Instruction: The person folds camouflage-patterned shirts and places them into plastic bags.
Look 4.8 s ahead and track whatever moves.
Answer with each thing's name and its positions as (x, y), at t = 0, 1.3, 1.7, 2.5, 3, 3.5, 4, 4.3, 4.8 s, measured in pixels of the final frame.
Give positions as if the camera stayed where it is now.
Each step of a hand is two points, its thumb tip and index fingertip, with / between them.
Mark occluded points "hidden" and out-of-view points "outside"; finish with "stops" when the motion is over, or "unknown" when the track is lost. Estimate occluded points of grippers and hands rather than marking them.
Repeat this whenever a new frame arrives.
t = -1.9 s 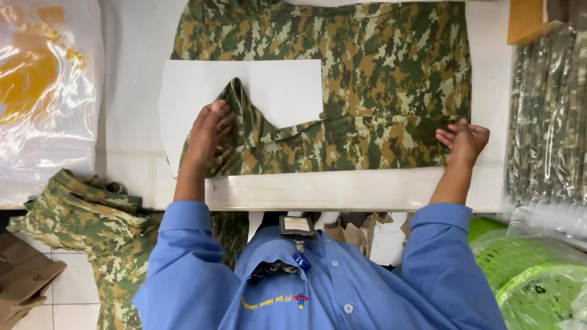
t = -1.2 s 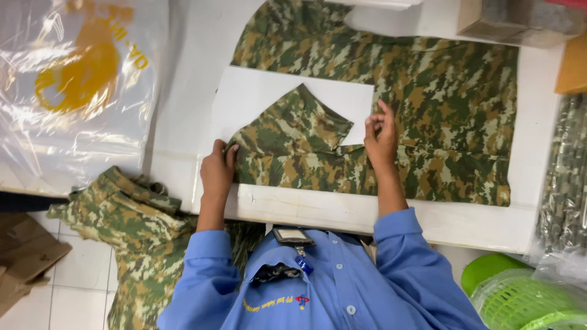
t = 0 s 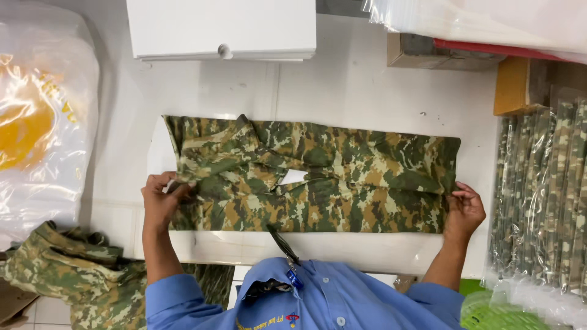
camouflage shirt: (316, 179) (276, 181) (253, 211) (270, 199) (287, 189) (288, 189) (292, 183) (284, 191) (243, 191)
small white plastic clip: hidden hidden hidden hidden hidden hidden hidden (282, 118) (132, 201)
left hand: (191, 182)/(186, 183) (172, 200)/(166, 197) (157, 203)/(155, 203) (160, 184)/(165, 186) (171, 183)/(169, 183) (170, 187)/(170, 186) (169, 185)/(162, 181) (165, 194)/(155, 195) (161, 198)/(152, 204)
right hand: (449, 197)/(455, 195) (160, 122)/(167, 123) (161, 197)/(153, 188) (171, 198)/(166, 194) (324, 162)/(328, 142) (471, 83)/(472, 69) (464, 42)/(478, 30) (299, 116)/(292, 107) (148, 189)/(145, 187)

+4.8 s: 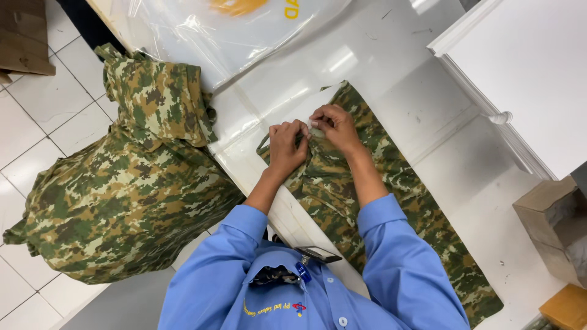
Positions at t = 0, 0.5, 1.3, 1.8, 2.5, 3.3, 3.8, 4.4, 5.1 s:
camouflage shirt: (385, 197) (387, 193) (386, 218) (372, 214) (346, 160) (363, 201) (373, 210) (430, 203) (424, 208)
small white plastic clip: (312, 125) (311, 127) (330, 147) (342, 160) hidden hidden hidden hidden hidden
left hand: (311, 136)/(305, 135) (307, 132)/(300, 137) (347, 167)/(349, 151) (384, 238)/(391, 202) (261, 156)/(267, 147) (377, 127)/(368, 126) (369, 136)/(361, 128) (380, 236)/(377, 230) (450, 242)/(451, 240)
right hand: (310, 122)/(311, 118) (317, 127)/(311, 128) (423, 216)/(437, 206) (454, 314)/(460, 329) (332, 135)/(352, 104) (437, 178)/(440, 183) (407, 165)/(430, 164) (382, 253)/(382, 235) outside

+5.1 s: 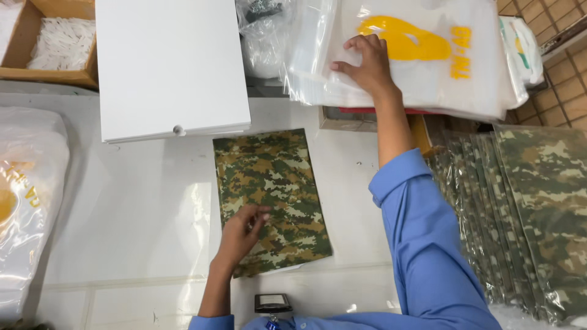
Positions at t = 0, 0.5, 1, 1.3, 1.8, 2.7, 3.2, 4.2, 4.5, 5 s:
camouflage shirt: (271, 200) (271, 200) (271, 200) (271, 200) (271, 200) (271, 200) (271, 200) (271, 200) (271, 200) (266, 259)
clear plastic bag with yellow emblem: (404, 48) (416, 36) (318, 171) (259, 234) (218, 263) (282, 213) (278, 139) (266, 226) (271, 237) (276, 157)
left hand: (266, 217)/(268, 213) (358, 122)/(361, 95) (237, 181)/(215, 167) (186, 246)/(183, 243) (180, 290)/(167, 293) (187, 224)/(181, 223) (228, 184)/(215, 182) (217, 181)/(216, 173) (224, 190)/(222, 180) (222, 190)/(221, 181)
right hand: (334, 65)/(347, 50) (451, 18)/(440, 10) (275, 229)/(280, 221) (224, 303)/(228, 289) (176, 275)/(178, 275) (357, 229)/(348, 216) (310, 170)/(307, 166) (316, 204)/(313, 200) (318, 246)/(319, 214) (309, 119)/(312, 127)

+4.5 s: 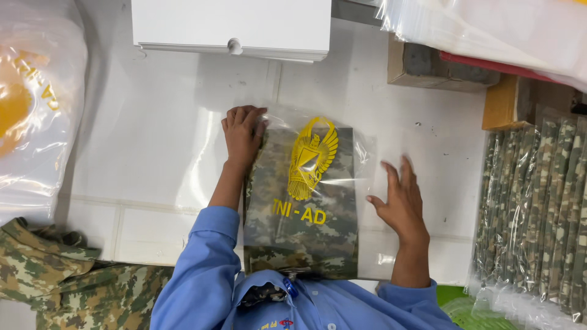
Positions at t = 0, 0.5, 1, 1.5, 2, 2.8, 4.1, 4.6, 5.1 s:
camouflage shirt: (301, 202) (301, 204) (289, 197) (299, 204) (297, 204) (319, 196) (313, 195) (317, 189) (402, 202)
clear plastic bag with yellow emblem: (310, 183) (330, 94) (309, 105) (316, 102) (319, 106) (333, 88) (312, 129) (318, 195) (415, 210)
left hand: (266, 123)/(265, 111) (266, 123)/(264, 112) (245, 142)/(225, 132) (256, 141)/(241, 134) (259, 138)/(255, 135) (272, 127)/(255, 121) (251, 216)/(255, 208) (235, 304)/(252, 295) (341, 218)/(341, 210)
right hand: (363, 204)/(371, 170) (378, 52)/(377, 63) (256, 135)/(258, 122) (255, 128)/(250, 123) (251, 117)/(248, 117) (267, 130)/(264, 127) (369, 204)/(365, 200) (366, 296)/(364, 285) (434, 305)/(440, 285)

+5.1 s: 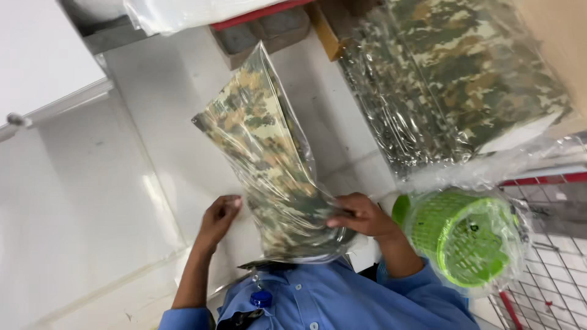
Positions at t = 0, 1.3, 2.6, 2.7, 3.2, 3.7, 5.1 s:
camouflage shirt: outside outside outside outside (273, 292) (396, 189) (248, 191)
left hand: (239, 204)/(240, 198) (286, 217)/(291, 214) outside outside outside (151, 163)/(162, 161) (51, 253)/(52, 240)
right hand: (331, 223)/(323, 205) (378, 162)/(387, 138) (161, 307)/(164, 304) (260, 293)/(261, 292) (482, 256)/(490, 250) outside outside

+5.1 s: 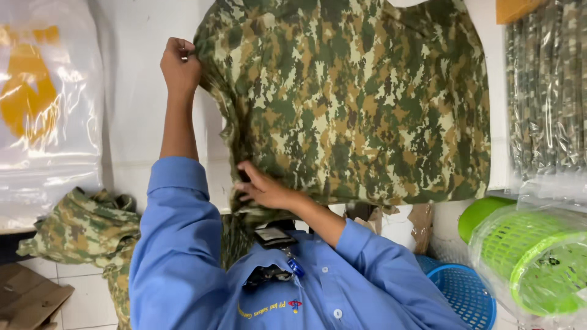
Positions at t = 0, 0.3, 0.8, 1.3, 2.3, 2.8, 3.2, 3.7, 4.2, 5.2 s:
camouflage shirt: (349, 101) (339, 104) (344, 105) (344, 105) (344, 105) (350, 110) (351, 98) (361, 101) (345, 96) (343, 89)
white cardboard insert: hidden hidden outside outside outside (329, 91) (270, 113) (276, 108) (262, 103) (262, 103)
left hand: (186, 64)/(191, 52) (253, 126)/(234, 102) (316, 38)/(297, 5) outside outside (204, 169)/(184, 165) (196, 172)/(193, 169) (200, 173)/(196, 170) (210, 217)/(192, 229) (242, 99)/(257, 106)
right hand: (239, 188)/(236, 169) (327, 168)/(326, 145) (434, 67)/(436, 51) (381, 77)/(371, 70) (346, 16)/outside (377, 111)/(409, 84) (314, 117)/(331, 91) (325, 112)/(346, 82) (448, 146)/(500, 148) (499, 93)/(490, 99)

